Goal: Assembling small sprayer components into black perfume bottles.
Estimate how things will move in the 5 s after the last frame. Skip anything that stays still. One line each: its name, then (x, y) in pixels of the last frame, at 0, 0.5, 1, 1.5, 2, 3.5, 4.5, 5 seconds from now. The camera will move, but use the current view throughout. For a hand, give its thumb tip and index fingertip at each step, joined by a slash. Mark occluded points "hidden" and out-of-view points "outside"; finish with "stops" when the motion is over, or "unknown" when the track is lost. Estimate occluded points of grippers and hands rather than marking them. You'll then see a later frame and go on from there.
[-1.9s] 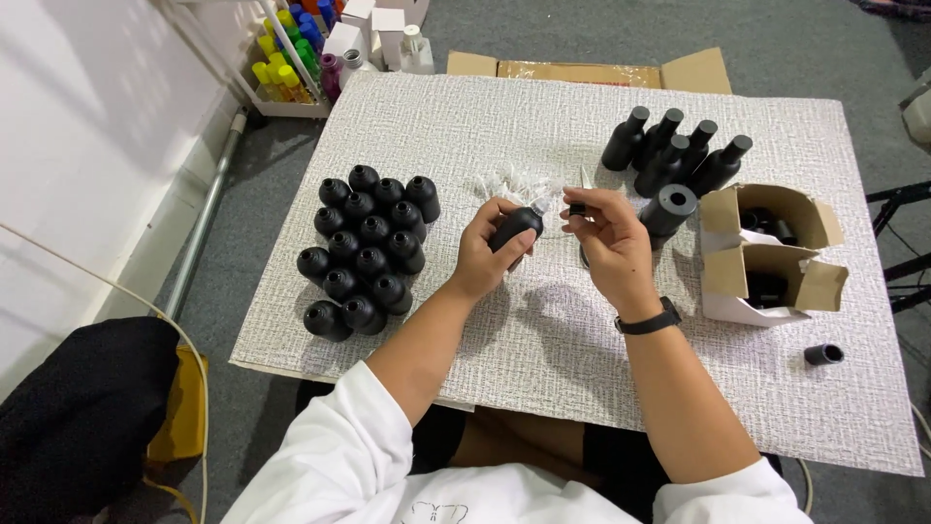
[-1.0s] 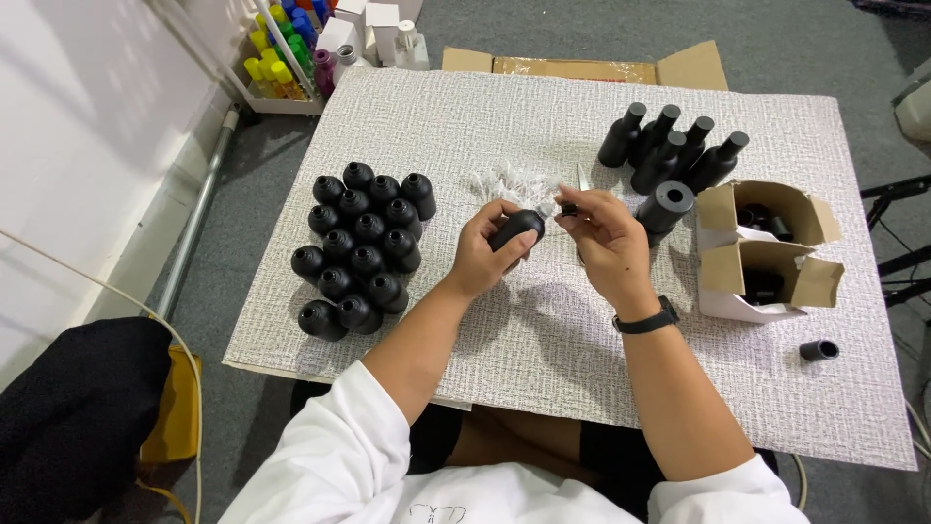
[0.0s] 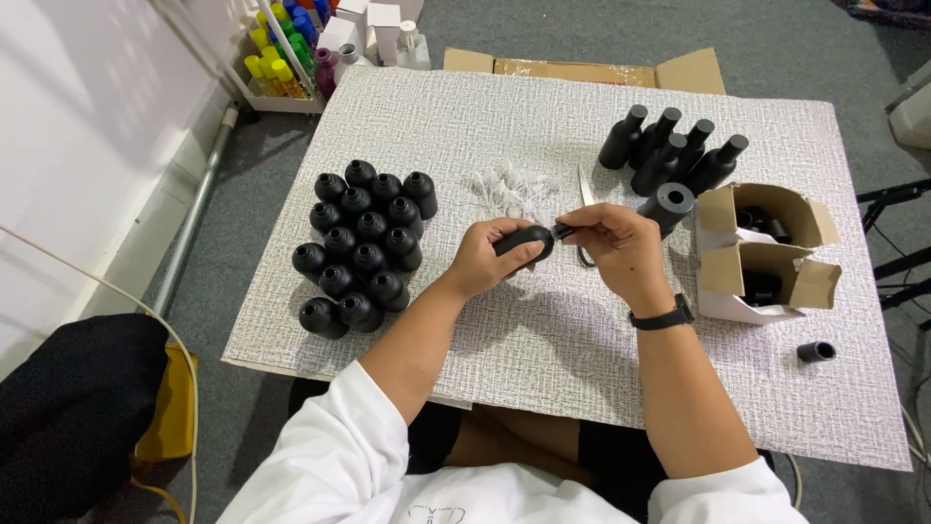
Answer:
small black sprayer collar: (563, 230) (562, 235) (565, 226) (559, 212) (560, 206) hidden hidden hidden
black cylindrical pressing tool: (666, 208) (666, 208) (666, 208) (666, 208) (654, 207) (599, 211) (593, 208) (592, 222)
left hand: (539, 243)/(541, 235) (540, 247)/(538, 239) (545, 246)/(544, 235) (541, 237)/(537, 220) (554, 242)/(543, 200) (546, 254)/(536, 220) (548, 249)/(533, 228) (547, 267)/(533, 237)
right hand: (570, 230)/(566, 217) (572, 236)/(564, 223) (565, 230)/(563, 215) (617, 182)/(638, 157) (643, 209)/(661, 177) (575, 225)/(620, 178) (575, 217)/(613, 179) (569, 230)/(597, 185)

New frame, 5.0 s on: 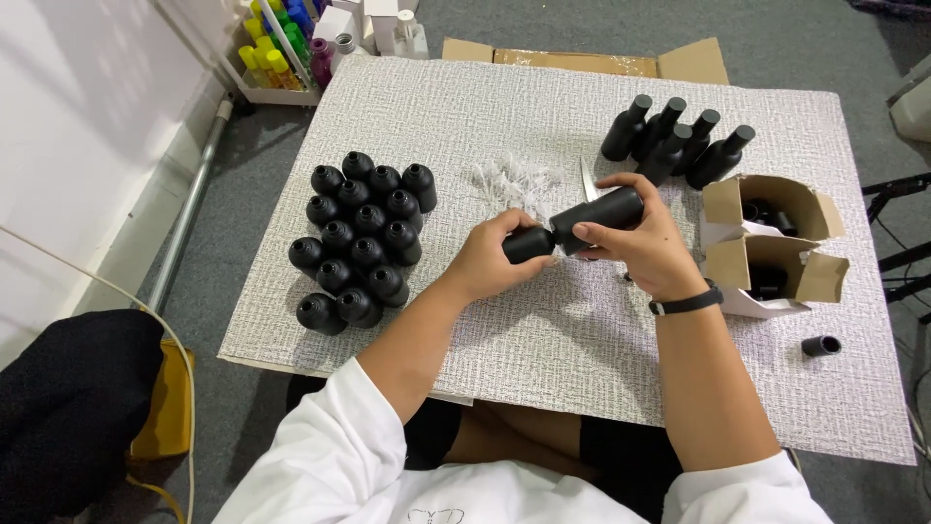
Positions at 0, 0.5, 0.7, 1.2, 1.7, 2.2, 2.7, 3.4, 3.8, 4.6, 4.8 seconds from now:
black perfume bottle: (528, 243) (528, 225) (527, 241) (534, 242) (537, 243) (537, 252) (539, 249) (552, 245) (558, 247) (540, 239) (536, 242)
black cylindrical pressing tool: (598, 218) (612, 205) (610, 203) (608, 207) (609, 212) (599, 217) (605, 210) (637, 215) (639, 211) (612, 204) (600, 200)
left hand: (549, 264)/(535, 234) (527, 210)/(530, 209) (530, 227)/(538, 240) (547, 249)/(551, 243) (551, 247)/(551, 243) (558, 268)/(545, 244) (560, 258)/(550, 240) (572, 258)/(565, 216) (563, 240)/(564, 232) (558, 241)/(553, 232) (556, 248)/(546, 233)
right hand: (572, 226)/(601, 180) (615, 189)/(634, 165) (612, 191)/(660, 145) (594, 196)/(645, 163) (594, 195)/(642, 177) (578, 202)/(624, 182) (582, 195)/(637, 168) (610, 191)/(662, 173) (616, 188)/(665, 168) (589, 185)/(642, 166) (572, 185)/(626, 161)

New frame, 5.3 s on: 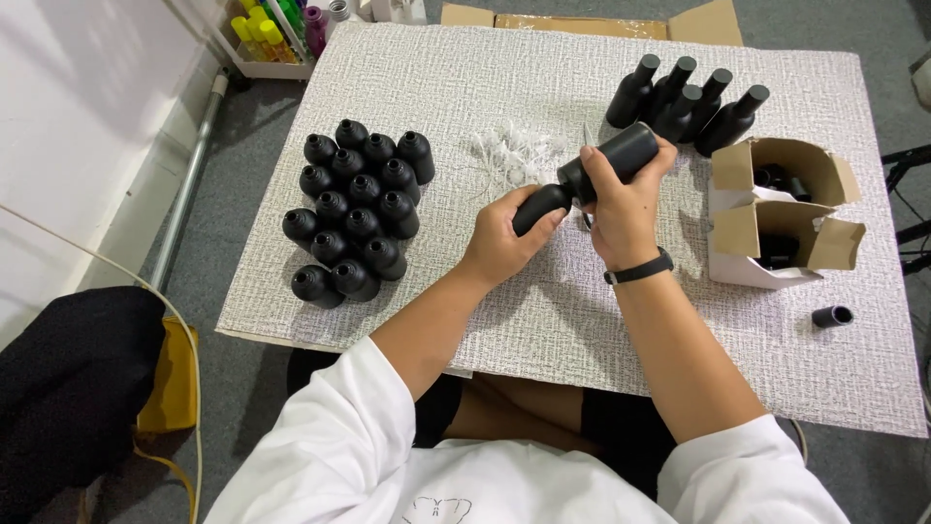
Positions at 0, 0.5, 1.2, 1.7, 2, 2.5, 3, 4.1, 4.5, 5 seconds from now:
black perfume bottle: (541, 208) (551, 216) (556, 203) (554, 202) (556, 204) (561, 222) (568, 251) (569, 241) (571, 242) (576, 249)
black cylindrical pressing tool: (608, 163) (604, 161) (672, 151) (652, 158) (645, 155) (634, 165) (629, 183) (615, 183) (623, 188) (648, 181)
left hand: (566, 213)/(552, 195) (577, 221)/(558, 201) (586, 224)/(564, 183) (584, 213)/(569, 186) (582, 215)/(565, 195) (567, 206)/(571, 206) (593, 242)/(590, 258) (589, 258)/(572, 253) (595, 263)/(576, 256) (580, 221)/(593, 264)
right hand: (590, 146)/(637, 137) (578, 148)/(629, 124) (672, 126)/(722, 122) (648, 137)/(699, 127) (628, 142)/(697, 117) (640, 141)/(678, 116) (649, 144)/(633, 144) (607, 153)/(620, 158) (620, 152)/(628, 161) (665, 143)/(657, 143)

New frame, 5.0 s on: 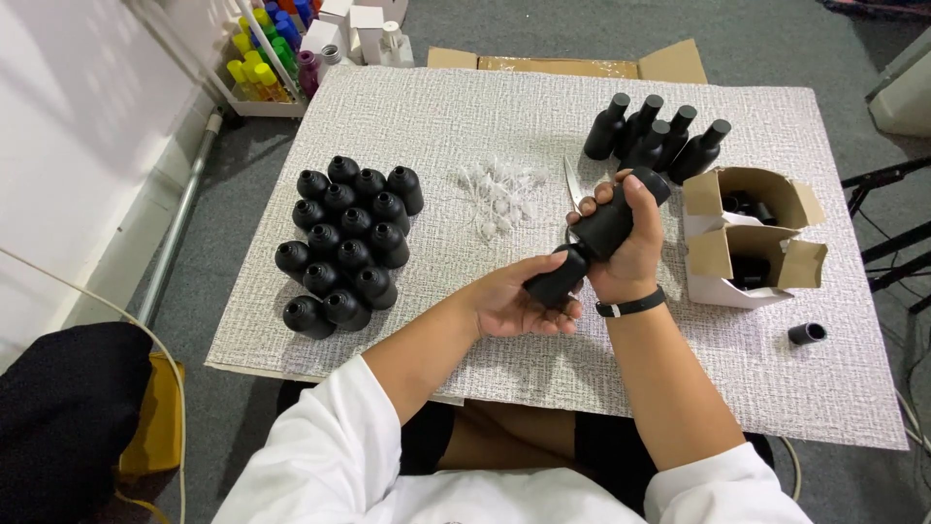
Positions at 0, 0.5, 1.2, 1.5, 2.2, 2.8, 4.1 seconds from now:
black perfume bottle: (556, 277) (548, 274) (545, 272) (547, 273) (556, 274) (556, 273) (542, 296)
black cylindrical pressing tool: (620, 213) (605, 209) (604, 211) (597, 211) (615, 214) (607, 214) (617, 215)
left hand: (558, 251)/(573, 291) (563, 262)/(560, 271) (561, 258)/(556, 271) (567, 267)/(558, 276) (550, 235)/(571, 274) (564, 253)/(562, 278) (557, 262)/(553, 278)
right hand: (633, 178)/(627, 178) (608, 177)/(605, 182) (611, 178)/(609, 178) (594, 180)/(596, 184) (629, 180)/(623, 178) (613, 179)/(611, 184) (635, 188)/(627, 177)

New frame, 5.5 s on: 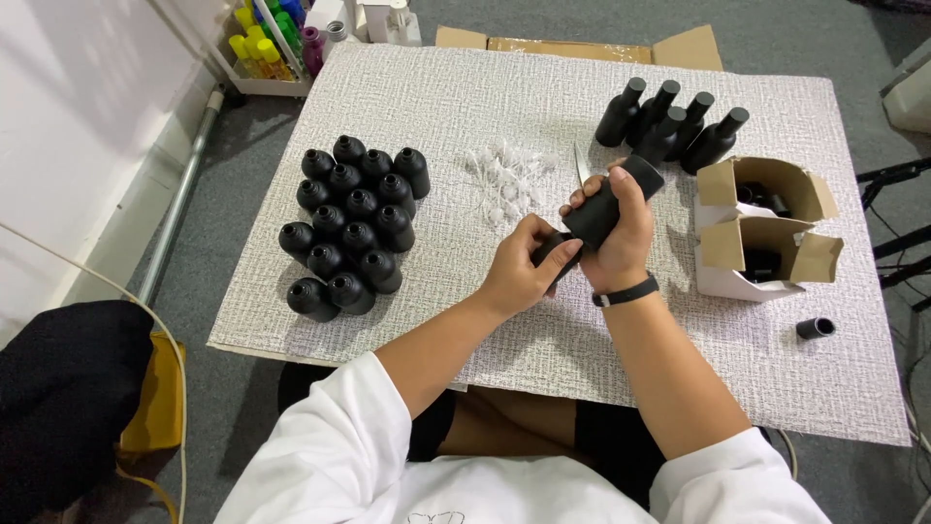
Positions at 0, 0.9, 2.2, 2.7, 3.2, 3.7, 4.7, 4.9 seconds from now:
black perfume bottle: (554, 255) (541, 235) (527, 181) (536, 176) (563, 172) (566, 169) (538, 179) (533, 183)
small black sprayer collar: hidden (561, 206) (530, 140) (537, 138) (525, 157) (525, 158) (510, 146) (515, 147)
black cylindrical pressing tool: (612, 201) (663, 167) (661, 184) stops
left hand: (574, 244)/(556, 246) (560, 213)/(546, 215) (521, 145)/(522, 150) (529, 148)/(535, 136) (529, 168)/(525, 146) (527, 169)/(524, 150) (507, 154)/(513, 135) (506, 153)/(513, 138)
right hand: (618, 169)/(615, 167) (626, 147)/(679, 134) (550, 189)/(555, 168) (547, 189)/(539, 177) (572, 183)/(575, 153) (577, 178)/(592, 145) (572, 187)/(566, 160) (549, 203)/(550, 167)

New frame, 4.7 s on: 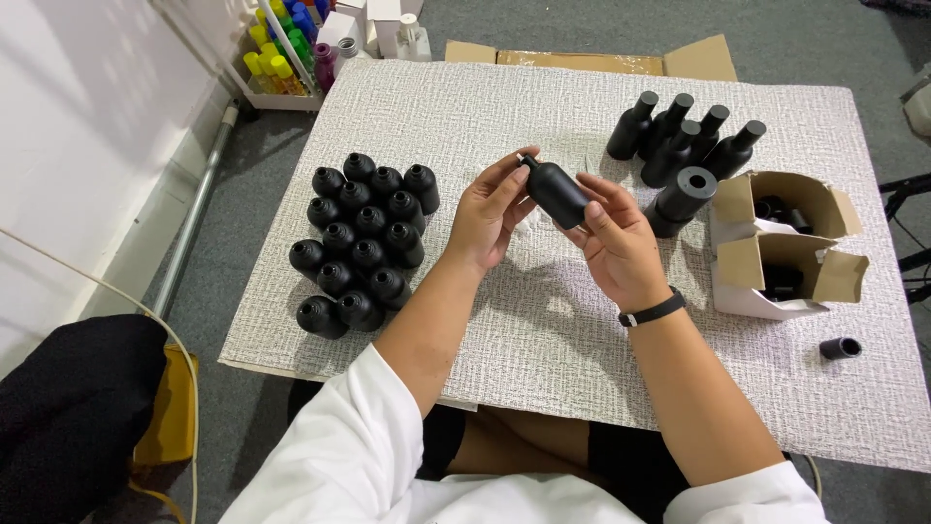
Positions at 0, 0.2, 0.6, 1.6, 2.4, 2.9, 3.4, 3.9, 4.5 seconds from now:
small black sprayer collar: (528, 162) (533, 162) (569, 151) (598, 195) stops
left hand: (525, 170)/(531, 150) (524, 169)/(531, 153) (572, 206)/(559, 160) (567, 221)/(553, 170) (567, 223)/(555, 180) (568, 230)/(556, 176) (571, 226)/(561, 180) (575, 231)/(566, 186) (565, 215)/(559, 178)
right hand: (593, 203)/(586, 175) (569, 220)/(569, 182) (555, 227)/(595, 180) (601, 200)/(603, 183) (596, 197)/(598, 174) (601, 199)/(604, 182) (602, 198)/(600, 179) (611, 193)/(601, 186) (604, 196)/(600, 183)

